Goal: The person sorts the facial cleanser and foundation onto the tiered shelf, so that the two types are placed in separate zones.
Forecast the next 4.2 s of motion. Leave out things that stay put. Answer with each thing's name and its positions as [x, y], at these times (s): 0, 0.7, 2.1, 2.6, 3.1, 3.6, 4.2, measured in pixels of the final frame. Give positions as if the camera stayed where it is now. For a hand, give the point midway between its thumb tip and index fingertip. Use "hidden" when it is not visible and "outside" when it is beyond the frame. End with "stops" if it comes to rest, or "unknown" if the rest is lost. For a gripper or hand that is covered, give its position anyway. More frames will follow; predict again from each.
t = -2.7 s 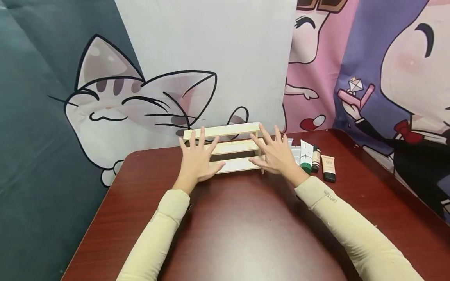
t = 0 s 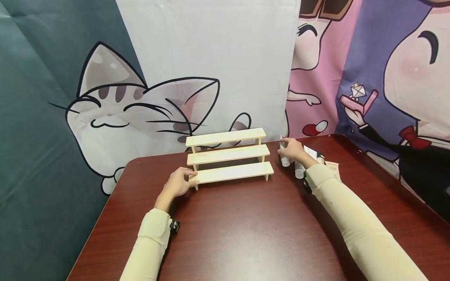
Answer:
small grey tube with white cap: [284, 154] [283, 142] [255, 130] [240, 132] [228, 130] [216, 126] [206, 123]
right hand: [281, 145] [280, 138] [256, 126] [241, 125] [229, 123] [218, 118] [207, 117]

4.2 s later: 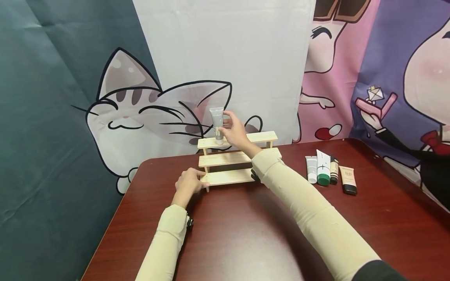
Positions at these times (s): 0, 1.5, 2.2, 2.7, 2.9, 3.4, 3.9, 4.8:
right hand: [219, 119] [239, 124] [267, 131] [293, 141] [301, 147] [307, 155] [304, 157] [300, 164]

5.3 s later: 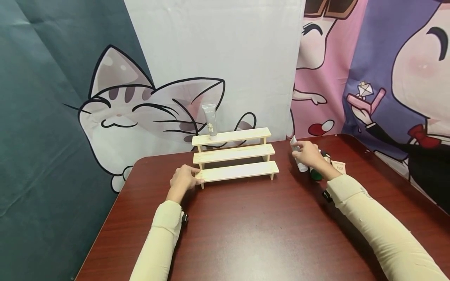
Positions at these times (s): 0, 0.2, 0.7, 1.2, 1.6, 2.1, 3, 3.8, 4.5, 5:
small grey tube with white cap: [298, 155] [297, 151] [295, 146] [291, 143] [286, 142] [280, 140] [266, 137] [253, 132] [241, 126] [235, 121]
right hand: [294, 149] [294, 145] [293, 140] [289, 138] [285, 133] [280, 131] [267, 128] [254, 123] [242, 117] [235, 113]

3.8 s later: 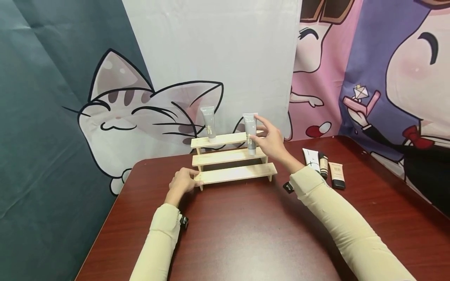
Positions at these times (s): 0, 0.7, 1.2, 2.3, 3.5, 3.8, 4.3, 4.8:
small grey tube with white cap: [251, 133] [239, 128] [233, 123] [227, 123] stops
right hand: [252, 125] [240, 119] [234, 115] [227, 115] [231, 119] [238, 122] [250, 127] [263, 131]

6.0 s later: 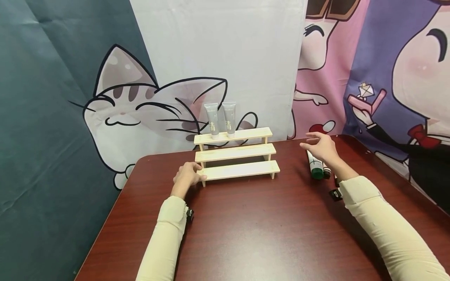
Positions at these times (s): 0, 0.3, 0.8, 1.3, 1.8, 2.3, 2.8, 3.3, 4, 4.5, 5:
white tube with green cap: [316, 163] [316, 163] [316, 163] [315, 162] [313, 162] [311, 161] [310, 160] [308, 160] [300, 148] [295, 143] [285, 134]
right hand: [304, 139] [310, 143] [318, 152] [317, 156] [314, 158] [311, 158] [308, 158] [307, 156] [298, 145] [294, 138] [284, 131]

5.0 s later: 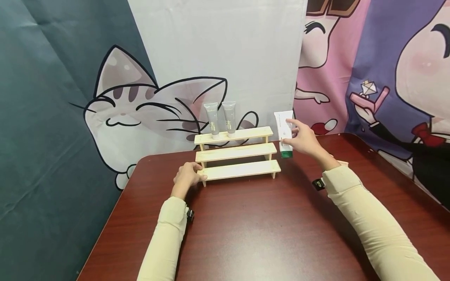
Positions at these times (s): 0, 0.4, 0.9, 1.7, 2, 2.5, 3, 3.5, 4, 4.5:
white tube with green cap: [285, 134] [276, 129] [274, 123] [262, 116] [259, 114] [256, 112] stops
right hand: [285, 130] [276, 124] [275, 120] [263, 114] [261, 111] [258, 109] [257, 110] [257, 111] [259, 113] [273, 118]

